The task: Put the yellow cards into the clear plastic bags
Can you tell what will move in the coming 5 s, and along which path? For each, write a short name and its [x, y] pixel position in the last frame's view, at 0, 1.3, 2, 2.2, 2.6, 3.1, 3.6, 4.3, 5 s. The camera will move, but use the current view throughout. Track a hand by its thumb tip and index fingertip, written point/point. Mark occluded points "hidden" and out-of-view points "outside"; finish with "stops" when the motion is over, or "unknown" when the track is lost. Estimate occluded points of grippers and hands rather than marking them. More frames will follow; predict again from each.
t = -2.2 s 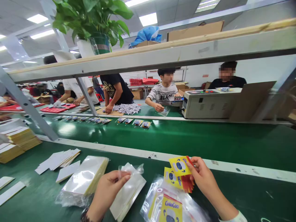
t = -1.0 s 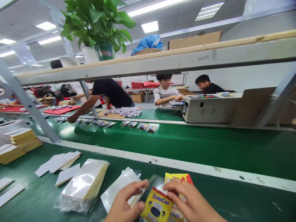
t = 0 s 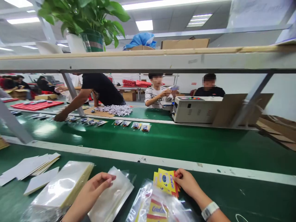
yellow ColaCao card: [166, 179] [153, 180] [158, 210] [158, 210] [158, 210] [158, 210] [158, 210] [158, 210] hidden
clear plastic bag: [116, 188] [140, 188] [157, 205] [157, 205] [157, 205] [157, 205] [157, 205] [157, 205] hidden
yellow ColaCao card: hidden hidden [168, 180] [168, 180] [168, 179] [168, 180] [163, 181] [150, 183] [163, 208]
clear plastic bag: hidden hidden [113, 195] [113, 195] [114, 185] [112, 181] [129, 182] [142, 186] [162, 204]
left hand: [115, 178]/[113, 181] [138, 195]/[136, 186] [111, 181]/[107, 174] [108, 179]/[104, 180] [103, 176]/[106, 175] [107, 174]/[108, 172] [123, 182]/[125, 180] [135, 192]/[136, 187] [108, 181]/[105, 177]
right hand: [173, 177]/[175, 177] [173, 180]/[170, 177] [167, 182]/[169, 175] [171, 182]/[173, 176] [173, 176]/[172, 176] [170, 176]/[173, 179] unknown

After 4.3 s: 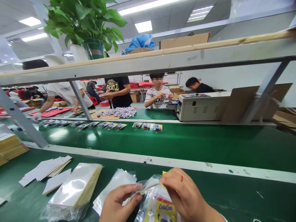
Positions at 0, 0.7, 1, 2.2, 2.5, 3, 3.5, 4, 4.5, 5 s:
yellow ColaCao card: [155, 184] [168, 209] [168, 209] [168, 209] [168, 209] [168, 209] hidden hidden hidden hidden
clear plastic bag: [147, 187] [167, 206] [167, 206] [167, 206] [167, 206] [167, 206] hidden hidden hidden hidden
yellow ColaCao card: hidden [172, 180] [174, 179] [170, 175] [173, 178] [155, 186] [150, 215] hidden hidden hidden
clear plastic bag: hidden [121, 193] [119, 191] [116, 186] [126, 188] [144, 191] [148, 208] [165, 205] [165, 205] hidden
yellow ColaCao card: hidden hidden hidden hidden hidden hidden hidden [174, 180] [177, 180] [184, 164]
clear plastic bag: hidden hidden hidden hidden hidden hidden hidden [120, 191] [116, 186] [124, 178]
left hand: [140, 193]/[141, 188] [115, 182]/[113, 178] [112, 178]/[112, 181] [108, 180]/[109, 181] [121, 190]/[125, 187] [141, 200]/[143, 190] unknown
right hand: [167, 188]/[158, 184] [175, 187]/[176, 174] [180, 180]/[182, 179] [176, 173]/[174, 171] [183, 171]/[179, 168] [174, 186]/[173, 180] [153, 211]/[152, 206] [178, 187]/[178, 175] [182, 186]/[183, 181] [186, 164]/[187, 165]

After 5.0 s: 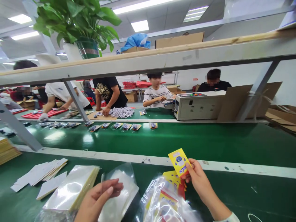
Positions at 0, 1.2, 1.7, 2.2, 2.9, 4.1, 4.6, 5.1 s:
yellow ColaCao card: [180, 163] [157, 181] [151, 199] [145, 218] hidden hidden hidden hidden
clear plastic bag: [120, 180] [145, 188] [147, 199] [143, 214] [162, 209] hidden hidden hidden
stack of yellow cards: [175, 182] [175, 182] [175, 182] [175, 182] [175, 182] [171, 174] stops
left hand: [113, 185]/[117, 182] [141, 195]/[139, 189] [141, 197]/[144, 193] [141, 212]/[145, 194] [109, 183]/[108, 188] unknown
right hand: [183, 163]/[184, 164] [178, 179]/[174, 177] [153, 214]/[145, 193] [158, 218]/[155, 218] [179, 195]/[176, 176] [173, 188]/[172, 183] [170, 180]/[170, 182] [179, 188]/[172, 181]

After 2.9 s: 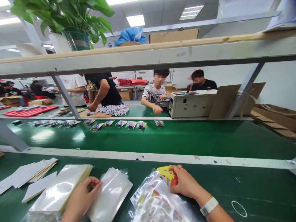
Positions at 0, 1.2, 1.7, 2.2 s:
pile of bagged yellow cards: [157, 200] [157, 200] [163, 187] hidden
stack of yellow cards: [167, 175] [163, 169] stops
right hand: [172, 189]/[169, 172] [166, 183]/[166, 178] [163, 175]/[163, 177] [172, 183]/[165, 177]

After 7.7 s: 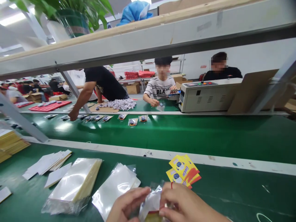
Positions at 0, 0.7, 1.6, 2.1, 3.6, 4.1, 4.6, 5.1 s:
yellow ColaCao card: [182, 165] [187, 162] [171, 176] [159, 187] hidden hidden hidden hidden
clear plastic bag: hidden [117, 173] [148, 189] [154, 188] hidden hidden hidden hidden
yellow ColaCao card: hidden hidden hidden hidden [186, 165] [161, 185] [156, 191] [154, 200]
clear plastic bag: hidden hidden hidden hidden [149, 190] [155, 188] [154, 188] [153, 196]
right hand: [161, 217]/[161, 211] [191, 165]/[194, 168] [186, 177]/[189, 171] [176, 190]/[167, 189] [199, 163]/[197, 162] [180, 184]/[169, 185] [159, 194]/[156, 192] [159, 207]/[156, 199]

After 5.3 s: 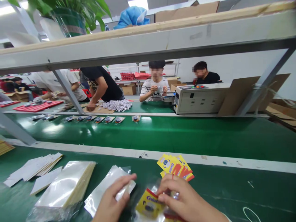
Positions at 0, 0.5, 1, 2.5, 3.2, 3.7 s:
yellow ColaCao card: hidden [176, 167] [171, 163] [148, 198] [156, 191] [156, 191]
clear plastic bag: hidden [116, 188] [116, 184] [144, 196] [156, 193] [156, 193]
yellow ColaCao card: hidden hidden hidden [169, 164] [169, 164] [180, 159]
left hand: [128, 191]/[133, 178] [110, 175]/[107, 179] [108, 177]/[109, 178] [142, 198]/[144, 185] [110, 177]/[107, 174] [100, 177]/[102, 181]
right hand: [160, 202]/[158, 199] [179, 171]/[183, 164] [177, 165]/[178, 164] [149, 210]/[149, 199] [176, 166]/[177, 161] [185, 156]/[186, 159]

